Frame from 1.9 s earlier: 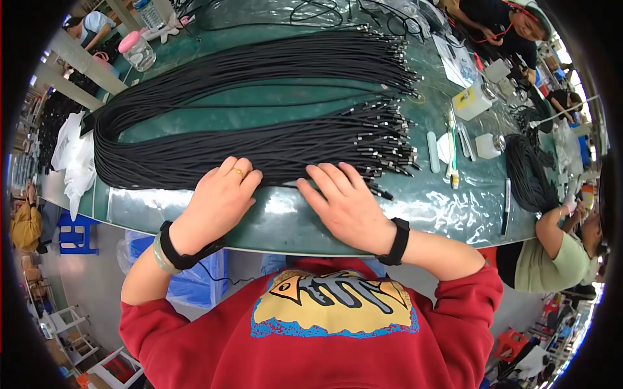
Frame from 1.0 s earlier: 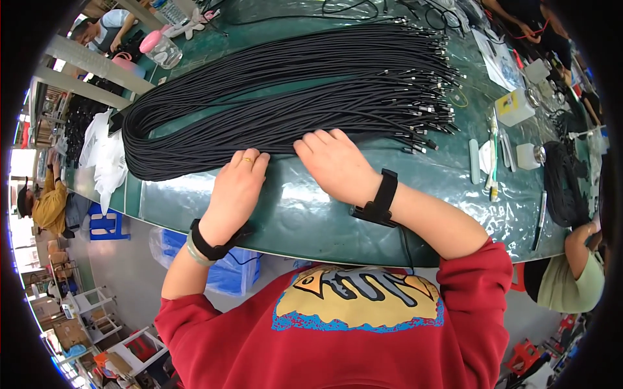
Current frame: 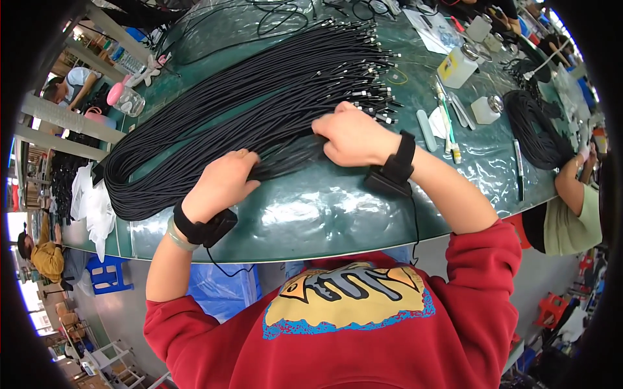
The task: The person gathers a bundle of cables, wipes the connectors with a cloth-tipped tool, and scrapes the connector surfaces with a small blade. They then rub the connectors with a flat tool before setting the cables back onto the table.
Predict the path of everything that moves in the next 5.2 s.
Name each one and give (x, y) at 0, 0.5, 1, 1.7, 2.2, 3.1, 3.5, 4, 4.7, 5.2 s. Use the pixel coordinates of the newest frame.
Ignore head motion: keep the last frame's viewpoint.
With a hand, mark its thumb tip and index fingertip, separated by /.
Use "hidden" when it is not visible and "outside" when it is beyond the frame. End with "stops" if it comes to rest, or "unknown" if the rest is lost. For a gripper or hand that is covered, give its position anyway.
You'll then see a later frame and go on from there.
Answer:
small bunch of black cables: (282, 163) (299, 149) (305, 135) (338, 149) (326, 180) (334, 162) (333, 178) (314, 138) (298, 135) (299, 136)
left hand: (254, 168)/(256, 158) (308, 145)/(311, 169) (306, 151)/(311, 162) (347, 161)/(355, 175) (354, 160)/(349, 170) (349, 175)/(349, 190) (346, 206)/(345, 220) (338, 126)/(354, 139) (321, 131)/(326, 122) (322, 134)/(324, 125)
right hand: (334, 141)/(329, 134) (347, 128)/(333, 123) (372, 89)/(354, 84) (364, 54)/(337, 57) (323, 116)/(303, 116) (316, 115)/(328, 131) (309, 127)/(329, 157) (362, 98)/(359, 114) (337, 145)/(329, 153) (336, 143)/(326, 152)

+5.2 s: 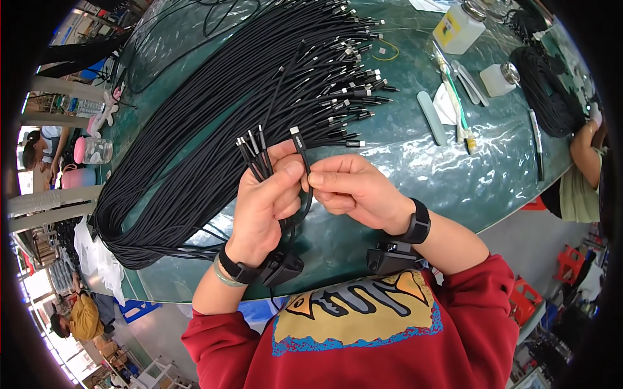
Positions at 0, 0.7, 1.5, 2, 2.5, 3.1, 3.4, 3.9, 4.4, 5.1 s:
small bunch of black cables: (267, 175) (265, 179) (271, 173) (283, 203) (283, 208) (286, 212) (300, 211) (305, 232) (308, 232) (315, 220)
left hand: (295, 166)/(297, 146) (299, 173)/(295, 151) (284, 152)/(309, 145) (276, 159)/(288, 142) (304, 177)/(297, 151) (287, 160)/(301, 144) (304, 161)/(320, 145) (300, 171)/(296, 145) (303, 175)/(300, 149) (278, 153)/(296, 140)
right hand: (315, 174)/(306, 187) (305, 196)/(294, 190) (312, 180)/(304, 184) (310, 182)/(305, 185) (309, 205)/(297, 200) (303, 196)/(306, 196) (303, 185)/(300, 189) (309, 193)/(306, 197) (304, 206)/(314, 201) (307, 178)/(311, 186)

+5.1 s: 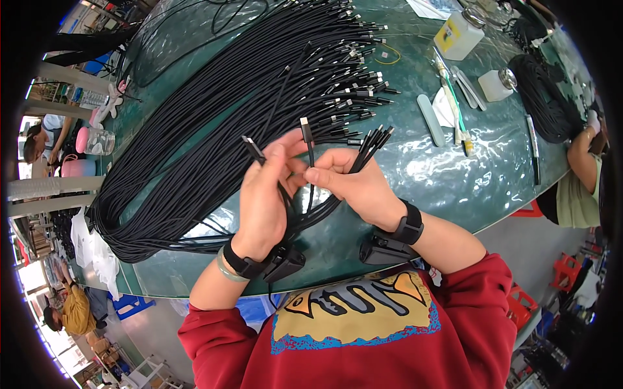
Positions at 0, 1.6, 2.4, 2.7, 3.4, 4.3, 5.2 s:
small bunch of black cables: (316, 214) (326, 198) (317, 190) (321, 187) (312, 197) hidden (316, 192)
green cloth-tipped tool: (460, 124) (460, 124) (460, 124) (485, 108) (369, 112) (373, 116) (369, 124)
left hand: (282, 147)/(300, 136) (290, 156)/(298, 155) (325, 177)/(335, 176) (326, 172)/(338, 170) (322, 173)/(335, 172) unknown
right hand: (310, 172)/(313, 180) (320, 153)/(308, 148) (470, 128)/(473, 123) (476, 140)/(478, 130) (346, 150)/(342, 133) (345, 156)/(344, 140) (352, 149)/(351, 133)

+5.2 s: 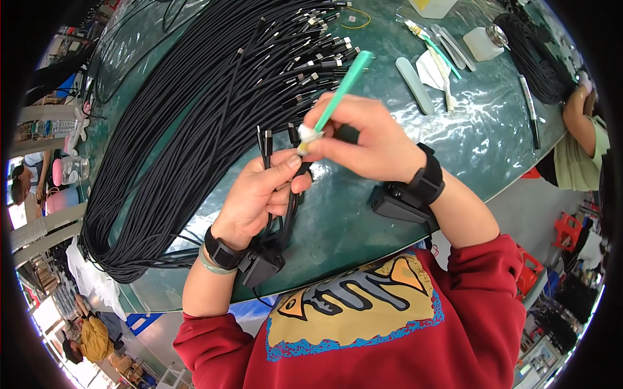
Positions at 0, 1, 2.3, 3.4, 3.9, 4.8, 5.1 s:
small bunch of black cables: (290, 185) (297, 185) (283, 185) (293, 187) (301, 206) (296, 203) (292, 201)
green cloth-tipped tool: (336, 99) (358, 84) (368, 71) (460, 84) stops
left hand: (295, 156)/(316, 156) (303, 160)/(311, 156) (280, 151)/(295, 165) (273, 153)/(281, 153) (267, 163)/(283, 173) (253, 142)/(273, 138) (243, 147)/(266, 127)
right hand: (321, 131)/(318, 112) (327, 130)/(326, 110) (338, 111)/(336, 92) (285, 135)/(266, 149) (298, 127)/(270, 138) (277, 160)/(266, 141) (278, 159)/(273, 145)

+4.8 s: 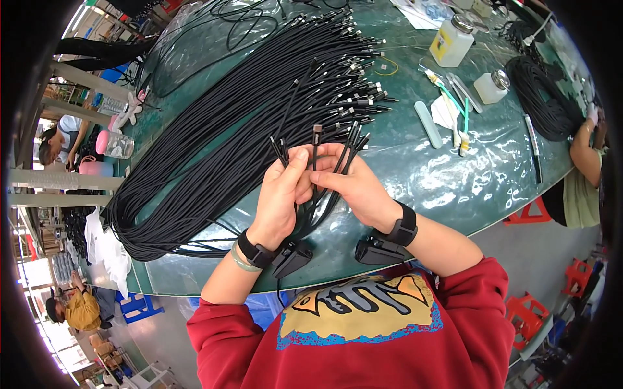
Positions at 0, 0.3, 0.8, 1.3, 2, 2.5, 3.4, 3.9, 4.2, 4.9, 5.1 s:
small bunch of black cables: (326, 204) (323, 202) (317, 215) (321, 221) (319, 219) (322, 222) (326, 213) (327, 215) (328, 214) (341, 190) (316, 221)
left hand: (301, 152)/(316, 152) (294, 153)/(311, 143) (273, 161)/(288, 145) (303, 178)/(298, 161) (298, 177)/(299, 171) (298, 179)/(289, 184) (299, 172)/(301, 152) (305, 182)/(302, 160) (308, 184)/(304, 158) (323, 196)/(317, 156) (337, 246)/(339, 218)
right hand: (317, 168)/(310, 153) (318, 167)/(315, 157) (313, 175)/(315, 181) (313, 195)/(307, 199) (305, 204)/(318, 204) (299, 209)/(314, 211) (305, 202)/(312, 201) (307, 204)/(312, 204) (307, 204)/(313, 200) (311, 180)/(320, 188) (304, 214)/(312, 198)

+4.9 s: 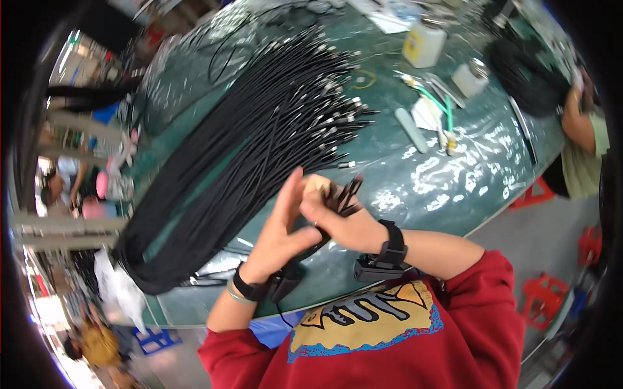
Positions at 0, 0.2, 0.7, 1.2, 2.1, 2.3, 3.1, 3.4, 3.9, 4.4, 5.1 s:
small bunch of black cables: (331, 214) (312, 246) (315, 300) (317, 278) (323, 245) (318, 230) (318, 212) (313, 206) (302, 199) (291, 204) (297, 206)
green cloth-wrapped blade tool: (423, 92) (423, 92) (423, 92) (423, 92) (423, 92) (421, 93) (410, 87) (437, 86) (404, 172) (373, 140) (355, 138)
left hand: (315, 222)/(305, 184) (337, 266)/(336, 238) (342, 263)/(339, 269) (338, 268)/(337, 282) (339, 231)/(347, 226) (329, 217)/(335, 215) (330, 197)/(338, 200) (329, 197)/(337, 199) (317, 187)/(330, 181) (304, 191)/(320, 187) (315, 195)/(324, 190)
right hand: (301, 209)/(312, 214) (298, 242)/(303, 226) (327, 270)/(311, 256) (332, 260)/(306, 231) (461, 124)/(460, 120) (444, 105)/(442, 100) (424, 93)/(417, 80) (445, 96)/(442, 80) (407, 169)/(381, 169) (368, 153)/(361, 151) (341, 163)/(332, 151)

